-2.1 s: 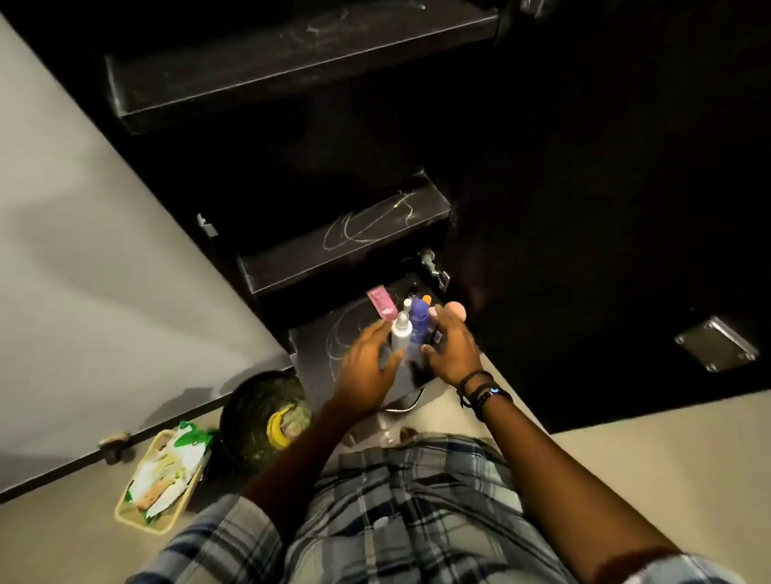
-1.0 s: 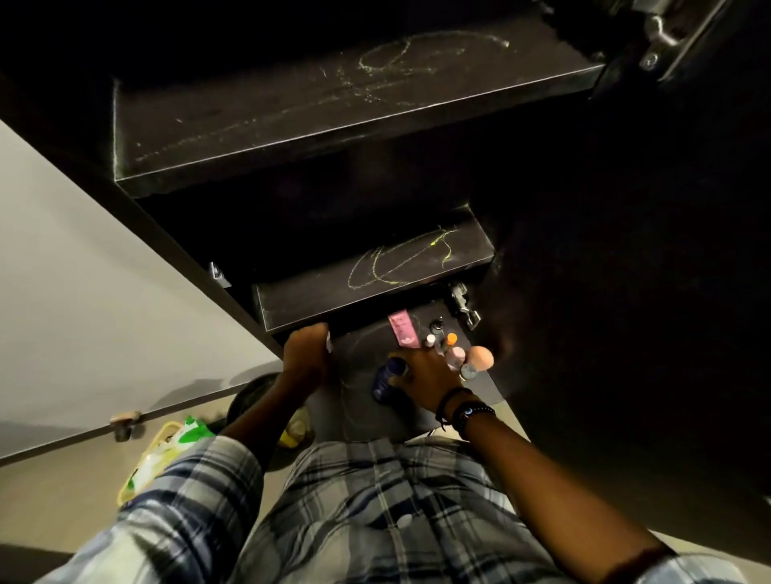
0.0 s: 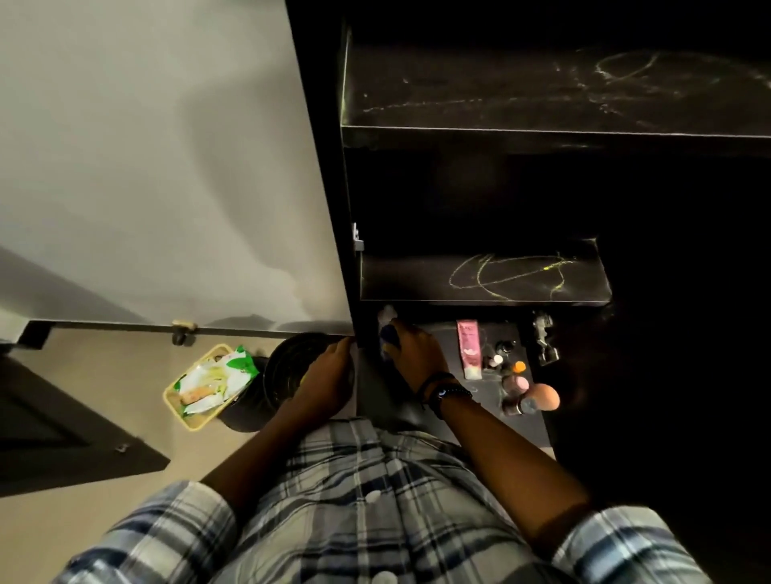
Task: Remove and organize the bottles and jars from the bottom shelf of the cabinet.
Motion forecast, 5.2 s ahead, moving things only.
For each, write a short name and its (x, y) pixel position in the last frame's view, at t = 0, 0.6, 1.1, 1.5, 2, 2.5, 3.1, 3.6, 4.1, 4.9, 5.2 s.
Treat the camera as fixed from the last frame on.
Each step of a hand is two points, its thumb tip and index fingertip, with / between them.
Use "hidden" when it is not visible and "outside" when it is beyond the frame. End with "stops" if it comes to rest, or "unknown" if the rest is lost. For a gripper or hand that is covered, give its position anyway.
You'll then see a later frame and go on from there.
pink tube: (470, 347) (470, 347) (470, 342) (413, 380) (398, 383) (405, 368) (397, 384) stops
small white-capped bottle: (495, 361) (495, 361) (495, 361) (495, 361) (495, 361) (495, 361) (498, 359) (453, 375) (371, 382) (373, 375) (373, 375)
small black bottle: (502, 348) (502, 348) (502, 348) (502, 348) (502, 348) (502, 348) (512, 353) (475, 364) (438, 376) (418, 386) (418, 386)
left hand: (346, 380)/(350, 338) (376, 367)/(373, 332) (366, 383)/(360, 347) (362, 402)/(356, 376) (351, 424)/(350, 403) (422, 407)/(421, 396) (505, 365)/(499, 354) (457, 372)/(452, 379) (380, 391)/(373, 397) (382, 380)/(373, 377) (381, 385)/(369, 375)
right hand: (386, 343)/(391, 322) (402, 356)/(411, 328) (449, 390)/(455, 378) (438, 397)/(445, 391) (396, 408)/(401, 405) (491, 378)/(493, 370) (518, 365)/(513, 338) (524, 360)/(521, 344) (444, 378)/(434, 371) (495, 382)/(506, 361) (510, 377)/(511, 367)

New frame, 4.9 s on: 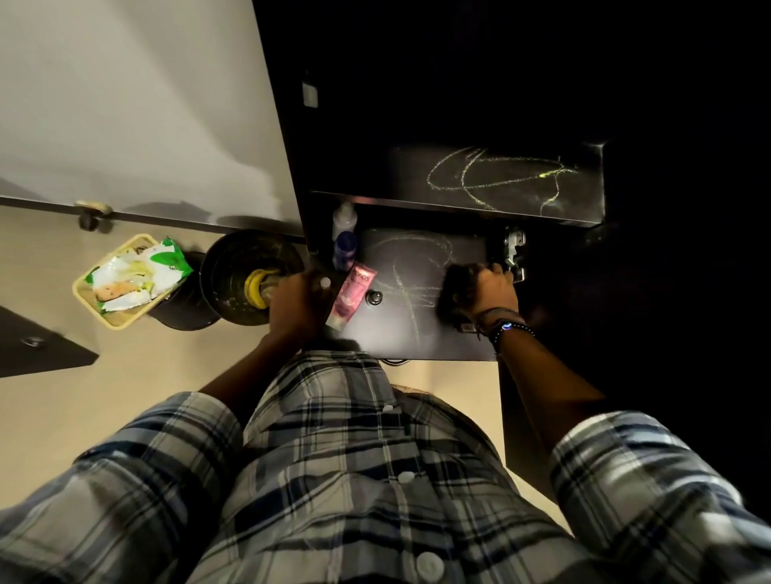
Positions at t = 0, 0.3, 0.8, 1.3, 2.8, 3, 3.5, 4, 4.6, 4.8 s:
orange-capped bottle: hidden hidden hidden (383, 239) (366, 230) stops
pink-capped bottle: hidden hidden hidden (390, 256) (375, 248) stops
peach makeup sponge: hidden hidden hidden hidden hidden hidden (497, 312) (471, 313) (439, 313) (404, 320)
small dark-lidded jar: (467, 326) (467, 326) (467, 326) (467, 326) (467, 326) (467, 326) (467, 326) (477, 329) (396, 322) (374, 325)
left hand: (334, 291)/(324, 287) (333, 296)/(320, 284) (327, 301)/(318, 289) (326, 301)/(311, 281) (326, 315)/(310, 293) (316, 311)/(306, 292) (444, 323)/(442, 304) (483, 341)/(486, 315) (407, 332)/(401, 320) (384, 330)/(378, 316)
right hand: (456, 299)/(470, 279) (471, 295)/(474, 285) (472, 296)/(471, 284) (393, 254)/(386, 243) (373, 254)/(370, 241) (386, 256)/(384, 229) (505, 313)/(499, 294) (512, 316)/(501, 306) (455, 322)/(443, 303) (416, 327)/(409, 324)

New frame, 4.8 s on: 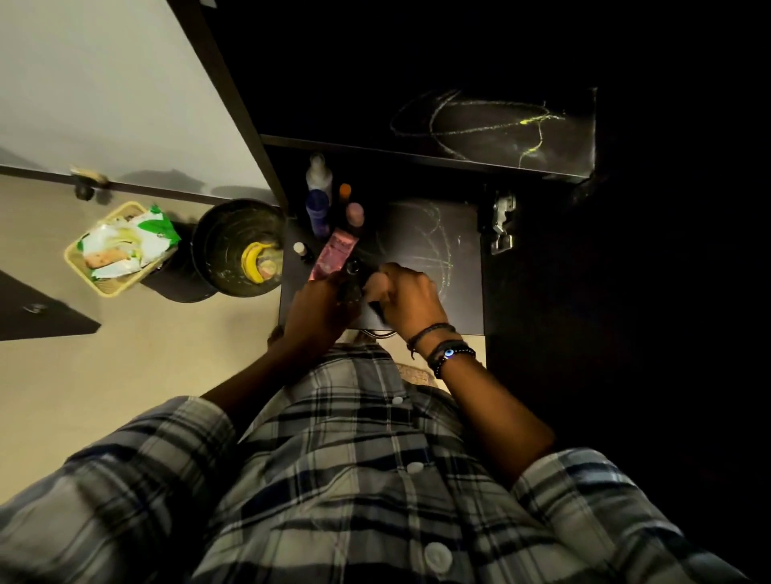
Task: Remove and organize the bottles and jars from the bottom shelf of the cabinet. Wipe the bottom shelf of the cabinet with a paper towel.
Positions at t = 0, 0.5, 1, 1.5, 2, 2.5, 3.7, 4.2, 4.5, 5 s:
peach makeup sponge: (378, 287) (358, 284) stops
pale yellow paper towel: hidden hidden hidden hidden hidden hidden (106, 206) (285, 238) (344, 274) (482, 267)
left hand: (357, 297)/(352, 283) (344, 296)/(337, 280) (338, 299)/(332, 277) (316, 301)/(308, 277) (134, 306)/(121, 291) (56, 293)/(44, 279) (86, 210)/(92, 189) (273, 259)/(287, 206) (329, 287)/(351, 259) (423, 159)/(451, 82)
right hand: (390, 294)/(383, 291) (365, 288)/(363, 287) (361, 288)/(364, 280) (353, 283)/(346, 269) (164, 290)/(151, 256) (102, 273)/(98, 248) (116, 229)/(136, 182) (297, 261)/(322, 231) (355, 284)/(367, 260) (461, 283)/(487, 267)

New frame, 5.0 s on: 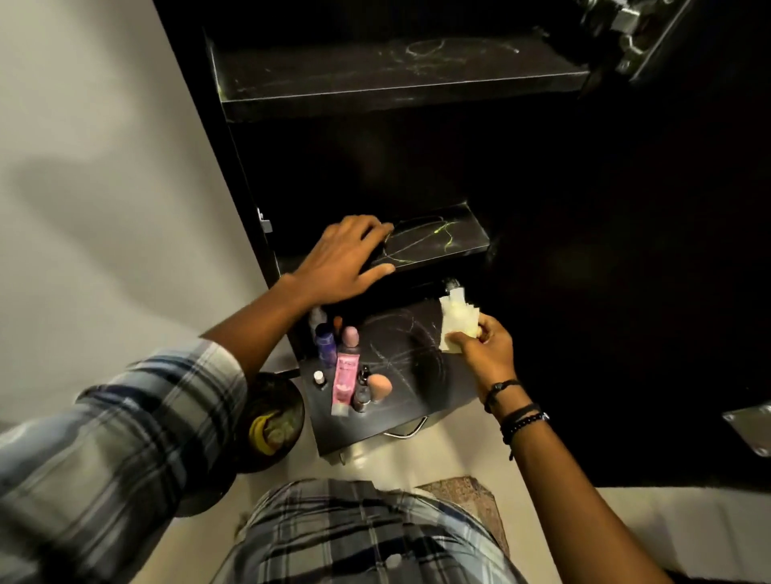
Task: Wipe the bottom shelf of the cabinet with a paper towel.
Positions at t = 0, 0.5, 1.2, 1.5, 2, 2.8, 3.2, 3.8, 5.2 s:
pale yellow paper towel: (458, 320) (436, 354) (427, 304) (387, 317) (416, 294) (402, 345) (395, 350) (406, 378) (439, 319)
left hand: (391, 266)/(389, 225) (402, 253)/(392, 212) (399, 254)/(383, 219) (398, 254)/(380, 220) (397, 252)/(378, 225) (397, 249)/(378, 225) (395, 246)/(378, 225) stops
right hand: (450, 337)/(461, 320) (448, 363)/(439, 344) (426, 332)/(424, 316) (388, 343)/(383, 326) (408, 309)/(407, 293) (413, 374)/(394, 351) (408, 374)/(397, 339) (420, 403)/(405, 376) (441, 343)/(438, 316)

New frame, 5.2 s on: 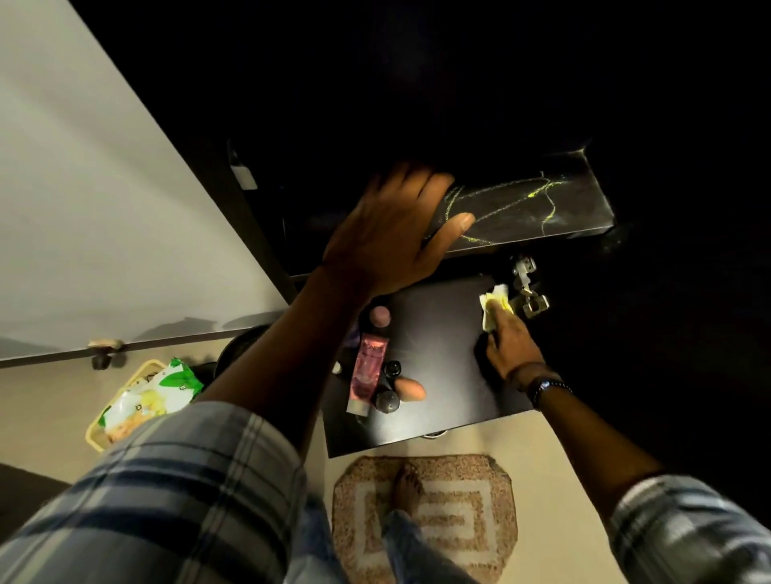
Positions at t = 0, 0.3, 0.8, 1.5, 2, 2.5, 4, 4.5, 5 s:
pale yellow paper towel: (495, 306) (432, 322) (491, 337) (474, 299) (455, 268) (416, 347) (476, 287) (494, 298) (443, 358)
right hand: (493, 338)/(495, 301) (445, 354)/(430, 315) (489, 373)/(494, 335) (482, 334)/(476, 301) (460, 287)/(450, 261) (435, 373)/(425, 325) (462, 315)/(480, 286) (482, 334)/(493, 301) (451, 386)/(442, 352)

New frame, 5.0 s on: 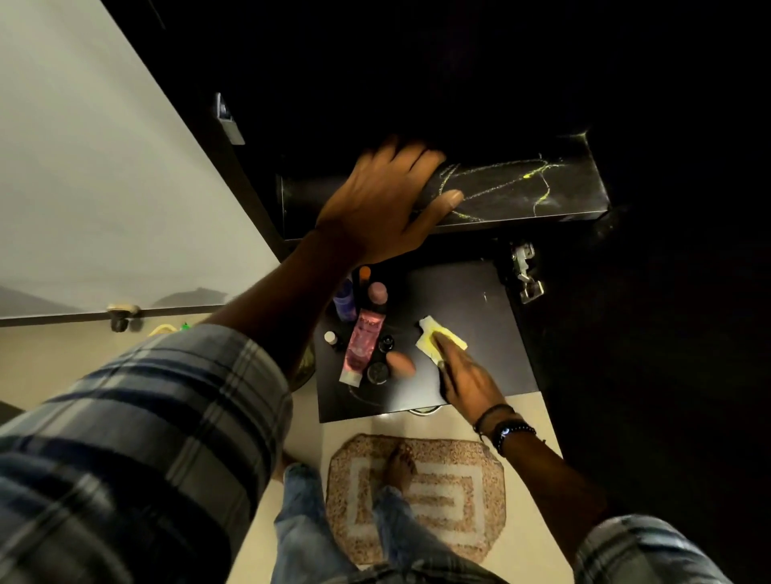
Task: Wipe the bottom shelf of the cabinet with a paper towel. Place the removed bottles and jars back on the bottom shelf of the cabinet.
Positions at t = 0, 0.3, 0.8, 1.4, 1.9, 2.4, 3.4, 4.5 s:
peach makeup sponge: (400, 364) (400, 364) (400, 364) (400, 364) (400, 364) (400, 364) (400, 359) (514, 337)
small dark-lidded jar: (378, 372) (378, 372) (378, 372) (378, 372) (378, 372) (378, 372) (380, 371) (502, 309)
pale yellow paper towel: (438, 340) (512, 348) (467, 373) (389, 399) (348, 421) (396, 213) (414, 202) (414, 202)
left hand: (454, 194)/(439, 158) (454, 192)/(438, 154) (411, 243)/(413, 203) (319, 447)/(310, 411) (292, 465)/(286, 431) (317, 450)/(304, 403) (381, 392)/(377, 351) (498, 318)/(505, 290)
right hand: (442, 365)/(436, 332) (506, 380)/(506, 354) (471, 411)/(458, 386) (402, 429)/(382, 402) (354, 427)/(342, 410) (405, 226)/(407, 203) (418, 387)/(393, 366) (537, 352)/(532, 328)

